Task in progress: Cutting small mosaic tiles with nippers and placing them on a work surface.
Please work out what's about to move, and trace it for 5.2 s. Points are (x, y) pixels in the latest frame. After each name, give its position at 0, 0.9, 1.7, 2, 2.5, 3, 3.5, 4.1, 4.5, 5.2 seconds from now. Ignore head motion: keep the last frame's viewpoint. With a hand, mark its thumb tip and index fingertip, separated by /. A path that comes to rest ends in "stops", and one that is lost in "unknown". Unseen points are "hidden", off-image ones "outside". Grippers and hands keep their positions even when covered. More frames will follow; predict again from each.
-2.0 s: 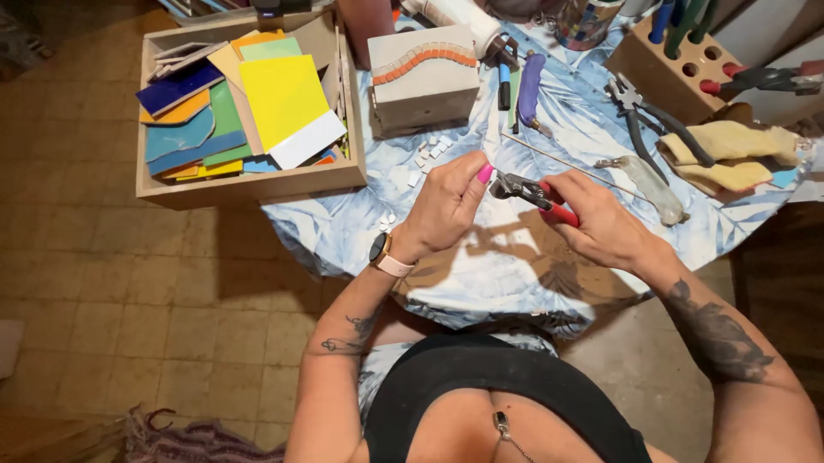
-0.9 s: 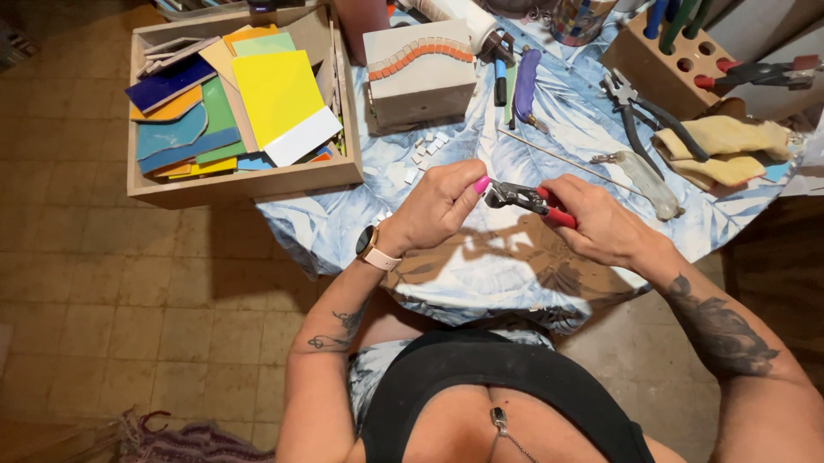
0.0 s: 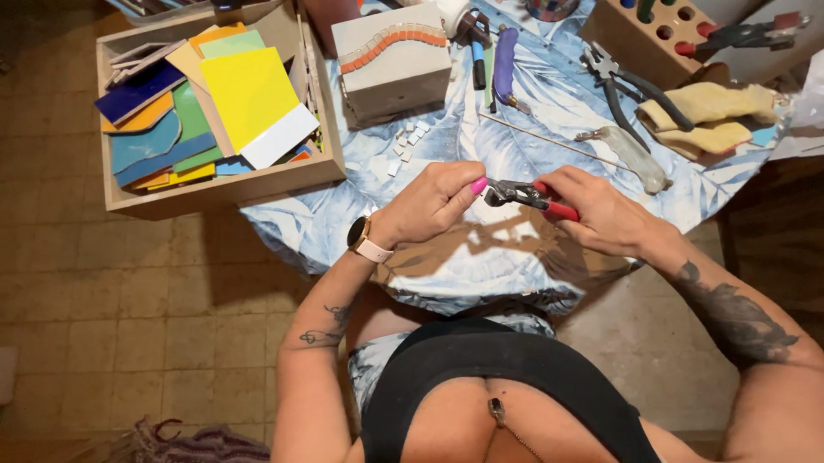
red-handled tile nippers: (529, 197) (534, 196) (534, 196) (533, 200) (538, 207) (537, 206) (552, 215) (549, 210) (547, 202) (560, 189)
small white mosaic tile: (487, 192) (487, 187) (491, 188) (494, 190) (501, 195) (497, 195) (511, 202) (504, 200) (495, 194) hidden
left hand: (475, 183)/(493, 183) (477, 182)/(480, 197) (482, 182)/(482, 198) (486, 184)/(487, 201) (491, 188)/(492, 205) (490, 189)/(492, 205) (505, 198)/(499, 217) (495, 197)/(488, 210) (487, 190)/(479, 206) (482, 156)/(476, 172)
right hand: (559, 220)/(534, 184) (565, 218)/(546, 193) (561, 216)/(547, 189) (563, 223)/(546, 196) (567, 232)/(551, 204) (567, 235)/(549, 201) (569, 236)/(564, 223) (562, 230)/(553, 210) (556, 223)/(545, 195) (557, 218)/(558, 227)

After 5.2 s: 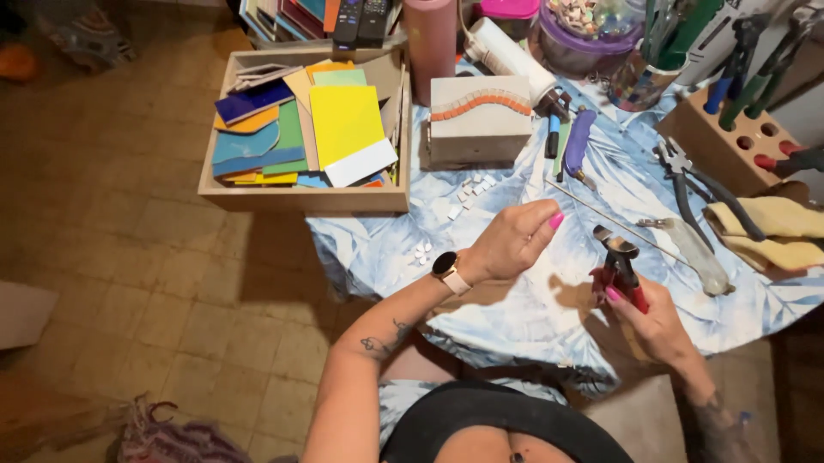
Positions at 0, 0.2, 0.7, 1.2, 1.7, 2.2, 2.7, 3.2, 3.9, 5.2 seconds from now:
red-handled tile nippers: (619, 268) (661, 220) (613, 182) (576, 197) (568, 206) (566, 209) (565, 213) (568, 217) (567, 214) (569, 205)
left hand: (558, 221)/(546, 234) (560, 186)/(551, 199) (524, 172)/(522, 187) (526, 172)/(519, 191) (536, 186)/(524, 200) (536, 191)/(524, 202) (535, 197)/(524, 207) (532, 202)/(531, 210) (534, 191)/(523, 211) (536, 191)/(530, 202)
right hand: (611, 296)/(610, 305) (635, 251)/(611, 248) (599, 199)/(599, 199) (601, 225)/(586, 189) (595, 231)/(579, 193) (586, 231)/(574, 200) (585, 232)/(576, 209) (590, 235)/(575, 205) (587, 235)/(575, 210) (590, 230)/(575, 201)

